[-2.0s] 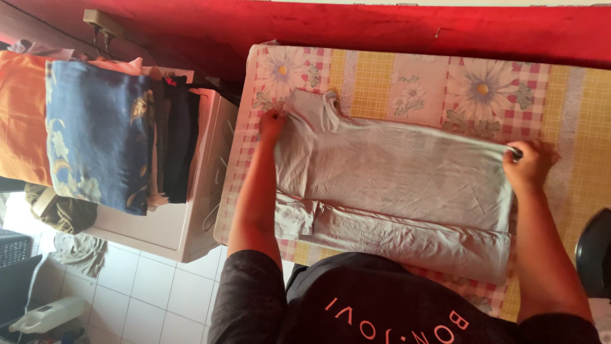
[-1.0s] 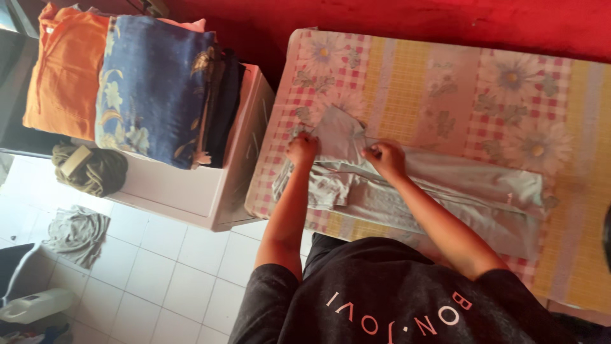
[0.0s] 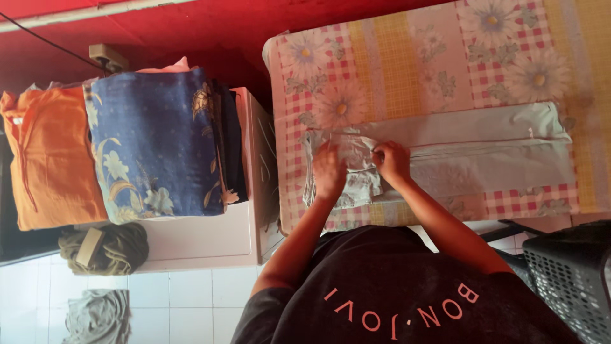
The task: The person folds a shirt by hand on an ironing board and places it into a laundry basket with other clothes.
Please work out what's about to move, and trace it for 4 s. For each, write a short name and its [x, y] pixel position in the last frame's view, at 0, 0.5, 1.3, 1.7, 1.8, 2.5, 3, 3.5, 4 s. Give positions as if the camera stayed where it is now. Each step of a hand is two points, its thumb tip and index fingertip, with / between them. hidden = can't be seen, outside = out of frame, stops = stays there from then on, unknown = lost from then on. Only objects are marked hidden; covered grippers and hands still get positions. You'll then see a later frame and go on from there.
light grey T-shirt: [434, 158] [438, 158] [416, 162] [415, 159] [414, 156] [420, 156] [425, 153] [375, 163] [367, 159]
left hand: [345, 161]/[337, 147] [319, 136]/[311, 123] [367, 149]/[349, 129] [411, 157]/[397, 134] [422, 159]/[410, 137] [430, 176]/[418, 154] [434, 175]/[421, 153] [365, 165]/[368, 155] [322, 169]/[313, 159]
right hand: [372, 153]/[378, 149] [382, 150]/[389, 136] [443, 139]/[456, 118] [538, 111]/[548, 99] [534, 104]/[542, 98] [521, 127]/[532, 109] [538, 133]/[551, 134] [424, 143]/[424, 132] [362, 175]/[357, 159]

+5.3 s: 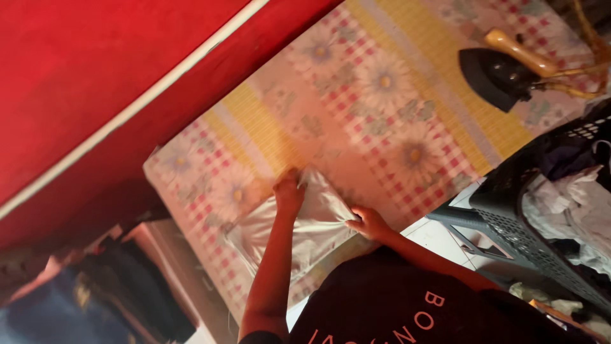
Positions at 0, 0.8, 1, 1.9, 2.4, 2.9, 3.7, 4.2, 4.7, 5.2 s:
light grey T-shirt: [301, 226] [357, 25] [344, 57] [361, 80] stops
black laundry basket of crumpled clothes: [563, 205] [563, 205] [563, 205] [563, 205] [563, 205] [563, 205] [594, 223] [586, 222] [597, 234] [596, 247]
left hand: [305, 184]/[295, 172] [308, 66]/[307, 56] [320, 122]/[320, 112] [362, 192]/[356, 173] [372, 237]/[361, 218] [459, 239]/[458, 228] [502, 173]/[488, 174] [485, 175]/[471, 175] [489, 206]/[475, 207] [479, 237]/[468, 238]
right hand: [347, 222]/[351, 215] [416, 51]/[415, 42] [401, 93]/[393, 85] [427, 176]/[428, 160] [464, 260]/[466, 244] outside outside outside outside outside

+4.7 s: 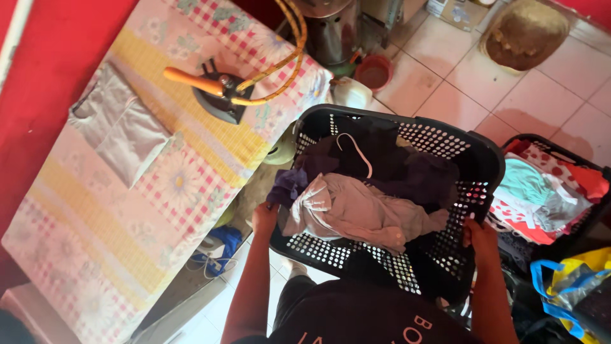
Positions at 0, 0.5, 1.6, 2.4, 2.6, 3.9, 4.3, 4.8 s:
black laundry basket of crumpled clothes: [384, 201] [370, 211] [259, 331] [252, 327] [251, 336] [236, 319] stops
black woven-top plastic stool: [318, 228] [318, 228] [318, 228] [318, 228] [318, 228] [318, 228] [318, 228] [367, 196]
left hand: [279, 202]/[273, 204] [271, 233]/[271, 234] outside outside outside [244, 324]/[247, 320] [260, 274]/[264, 269] [335, 214]/[333, 209]
right hand: [466, 216]/[464, 222] [454, 217]/[450, 221] [231, 295]/[238, 287] [234, 288]/[237, 281] [238, 291]/[238, 285] [338, 286]/[340, 282] [370, 267]/[370, 264] [401, 211]/[398, 216]

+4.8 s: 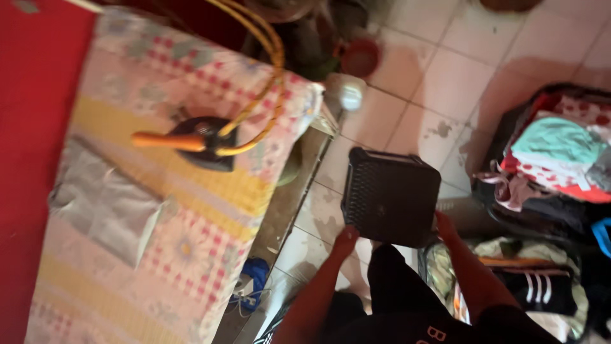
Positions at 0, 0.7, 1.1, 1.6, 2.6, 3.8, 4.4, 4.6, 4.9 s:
black woven-top plastic stool: [391, 199] [370, 211] [363, 212] [356, 216] [381, 229] [381, 236] [294, 342] outside outside
left hand: [360, 227]/[357, 221] [345, 200]/[335, 188] [392, 164]/[381, 156] [408, 179]/[390, 169] [428, 199]/[404, 196] [316, 238]/[331, 228] outside/[245, 340] outside outside
right hand: [431, 202]/[428, 207] [424, 192]/[418, 197] [411, 187]/[406, 194] [404, 193]/[393, 194] [431, 188]/[428, 190] [460, 232]/[443, 238] outside outside outside/[341, 340]

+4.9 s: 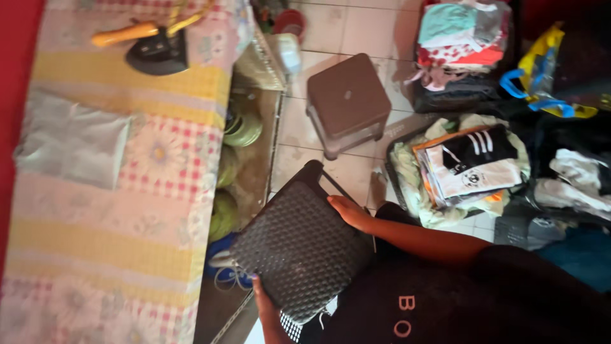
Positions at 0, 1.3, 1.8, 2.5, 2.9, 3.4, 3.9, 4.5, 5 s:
black woven-top plastic stool: [298, 250] [326, 152] [309, 173] [326, 139] stops
brown plastic stool: [347, 98] [347, 98] [347, 98] [347, 98] [344, 93] [341, 96] [341, 98] [343, 100] [339, 109]
left hand: [251, 274]/[264, 266] [278, 174]/[284, 178] [280, 182]/[273, 186] [358, 156]/[346, 149] [363, 109]/[352, 99] [354, 98]/[348, 89] [355, 96]/[346, 84] [356, 105]/[345, 98] [320, 93]/[317, 105]
right hand: [329, 200]/[324, 207] [349, 154]/[355, 145] [324, 188]/[331, 176] [429, 120]/[454, 110] [439, 106]/[465, 102] [441, 94]/[469, 95] [432, 96]/[454, 96] [380, 95]/[388, 97] [366, 101]/[374, 99]

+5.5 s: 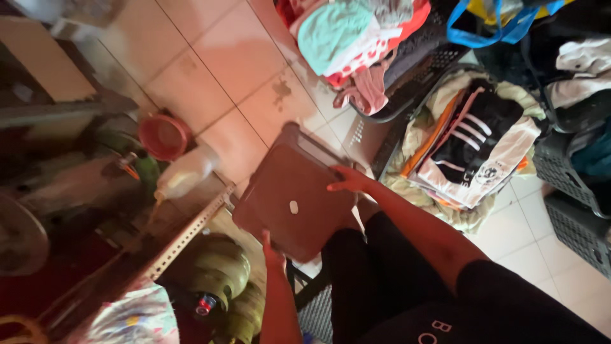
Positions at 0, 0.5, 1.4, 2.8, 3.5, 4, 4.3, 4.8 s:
brown plastic stool: [294, 201] [285, 192] [184, 84] outside outside stops
small dusty-pink garment: [366, 93] [366, 93] [366, 93] [366, 93] [366, 93] [360, 96] [363, 94] [388, 67]
left hand: [262, 225]/[270, 216] [246, 233]/[249, 217] [112, 114]/[141, 109] outside outside [323, 71]/[325, 71] [367, 76]/[358, 79] [388, 63]/[387, 61]
right hand: [328, 187]/[328, 165] [374, 134]/[390, 103] [268, 73]/[283, 57] outside [324, 54]/[335, 56] [368, 100]/[380, 104] [372, 100]/[373, 96] [375, 87]/[390, 76]

